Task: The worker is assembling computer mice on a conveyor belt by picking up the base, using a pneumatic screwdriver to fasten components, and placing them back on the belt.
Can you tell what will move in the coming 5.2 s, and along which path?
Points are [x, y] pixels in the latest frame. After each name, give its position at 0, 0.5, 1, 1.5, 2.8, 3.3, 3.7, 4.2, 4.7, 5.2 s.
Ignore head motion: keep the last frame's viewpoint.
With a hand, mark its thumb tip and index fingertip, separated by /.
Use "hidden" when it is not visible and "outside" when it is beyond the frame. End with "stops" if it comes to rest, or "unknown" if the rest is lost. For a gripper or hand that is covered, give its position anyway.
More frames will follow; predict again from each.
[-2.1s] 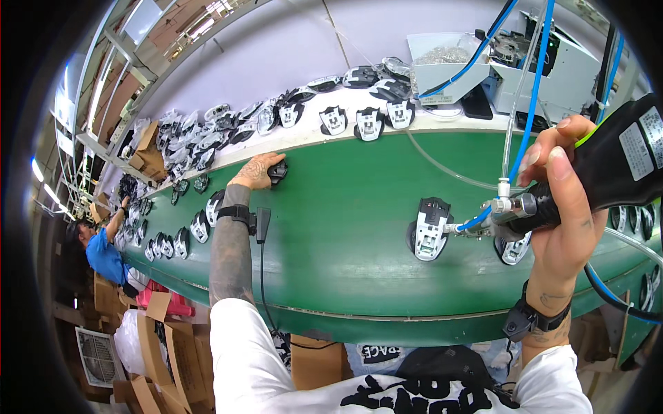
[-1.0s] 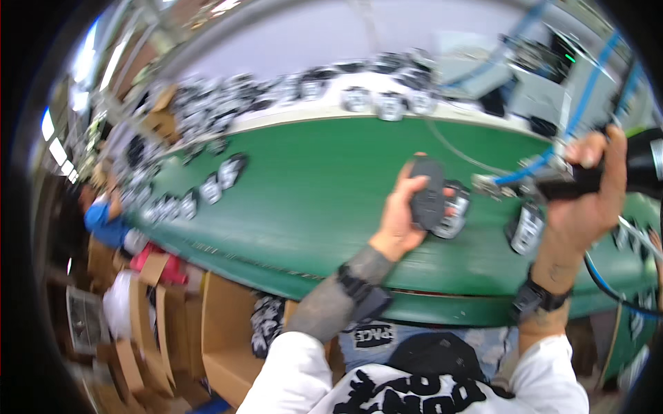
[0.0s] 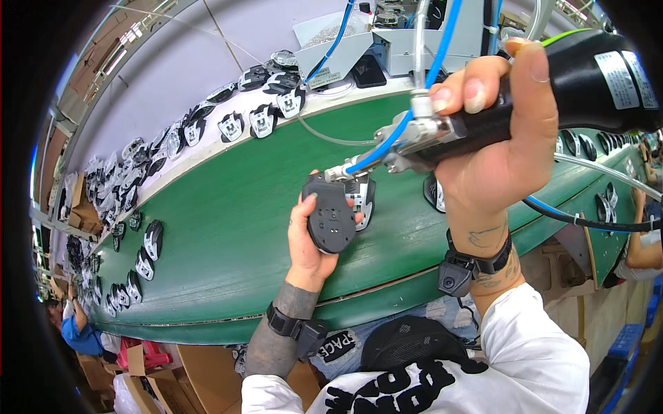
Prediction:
black pneumatic screwdriver: [502, 112] [502, 111] [512, 126] [478, 142] [488, 142] [457, 147] [453, 125] [440, 111] [437, 108] [430, 93]
black and white computer mouse: [329, 214] [330, 216] [303, 203] [296, 207] [312, 206] [316, 205] [348, 223] stops
black and white computer mouse: [135, 220] [135, 220] [135, 220] [135, 220] [135, 220] [135, 220] [135, 220] [147, 209] [165, 216] [241, 230]
left hand: [307, 196]/[330, 181] [299, 202]/[328, 182] [280, 189]/[298, 172] [269, 197]/[280, 168] [292, 197]/[307, 178] [312, 193]/[313, 178] [200, 215]/[176, 205] [160, 215]/[139, 205] [179, 207]/[167, 211] [262, 223]/[228, 199]
right hand: [549, 76]/[508, 43] [529, 68]/[487, 67] [553, 87]/[511, 49] [442, 97]/[419, 59] [513, 109]/[440, 54] [435, 104]/[400, 66] [397, 106]/[398, 65] [440, 87]/[418, 62] [422, 94]/[411, 64] [384, 71]/[386, 51]

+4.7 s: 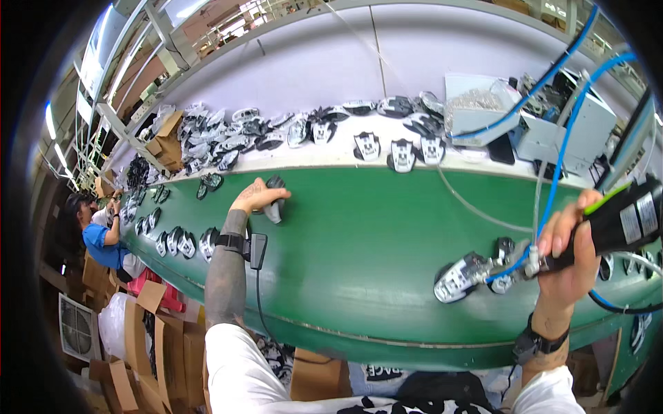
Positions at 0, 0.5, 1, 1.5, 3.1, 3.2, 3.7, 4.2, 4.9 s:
black pneumatic screwdriver: [588, 236] [589, 225] [607, 228] [598, 240] [587, 240] [589, 243] [580, 246] [602, 240] [607, 251]
black and white computer mouse: [275, 199] [380, 255] [386, 249] [375, 243] [449, 276] [449, 278] [434, 271] [451, 274] [510, 292]
left hand: [285, 194]/[267, 191] [378, 249]/[348, 213] [389, 248]/[352, 216] [385, 241]/[346, 213] [455, 231]/[449, 220] [459, 235]/[457, 222] [446, 230]/[440, 213] [435, 235]/[438, 221] [452, 250]/[473, 236]
right hand: [588, 227]/[581, 193] [578, 204]/[577, 183] [582, 225]/[584, 201] [592, 216]/[591, 189] [614, 190]/[609, 189] [624, 198]/[615, 198] [608, 196]/[605, 181] [617, 221]/[604, 187] [635, 230]/[621, 210]

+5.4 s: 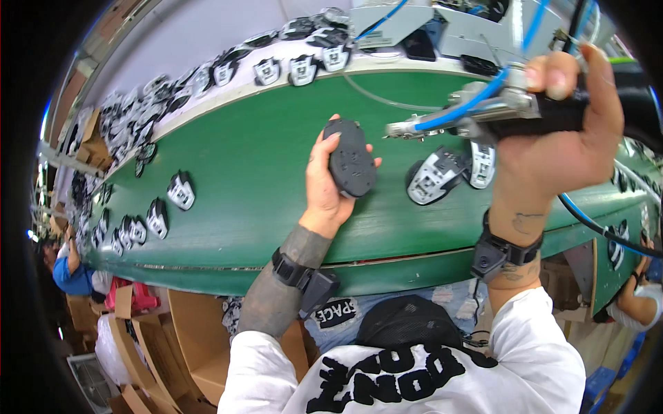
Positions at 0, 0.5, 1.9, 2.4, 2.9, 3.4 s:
black pneumatic screwdriver: [565, 109] [569, 113] [539, 130] [568, 139] [555, 134] [493, 55]
black and white computer mouse: [349, 157] [360, 169] [337, 157] [348, 157] [352, 156] [354, 147]
left hand: [335, 136]/[341, 117] [341, 148]/[360, 120] [310, 136]/[329, 110] [328, 134]/[340, 118] [334, 133]/[348, 116] [370, 156]/[358, 129]
right hand: [610, 93]/[581, 51] [609, 101]/[582, 54] [590, 84]/[545, 29] [626, 119]/[582, 42] [609, 103]/[559, 42] [446, 22]/[450, 13]

